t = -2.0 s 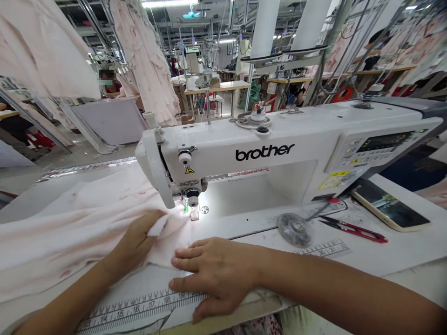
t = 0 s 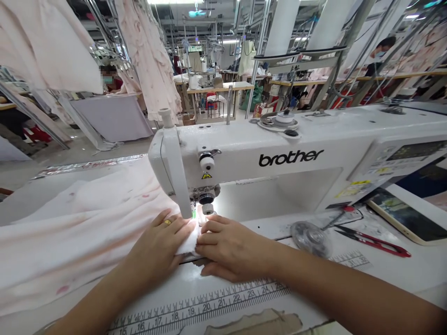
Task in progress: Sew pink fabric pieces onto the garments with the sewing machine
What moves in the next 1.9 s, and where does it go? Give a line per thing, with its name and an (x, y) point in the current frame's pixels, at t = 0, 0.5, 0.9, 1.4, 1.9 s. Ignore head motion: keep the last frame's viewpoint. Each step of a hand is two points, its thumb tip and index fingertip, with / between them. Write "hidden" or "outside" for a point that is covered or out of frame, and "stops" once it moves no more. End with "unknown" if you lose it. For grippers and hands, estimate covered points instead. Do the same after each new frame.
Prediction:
pale pink garment: (98, 231) (96, 232) (98, 229) (100, 229) (107, 225)
left hand: (186, 240)/(194, 228) (186, 237)/(197, 233) (189, 243)/(193, 249) (193, 246)/(200, 250) (188, 248)/(201, 244)
right hand: (202, 275)/(205, 257) (202, 274)/(202, 257) (204, 269)/(207, 257) (205, 265)/(210, 257) (206, 248)/(203, 244)

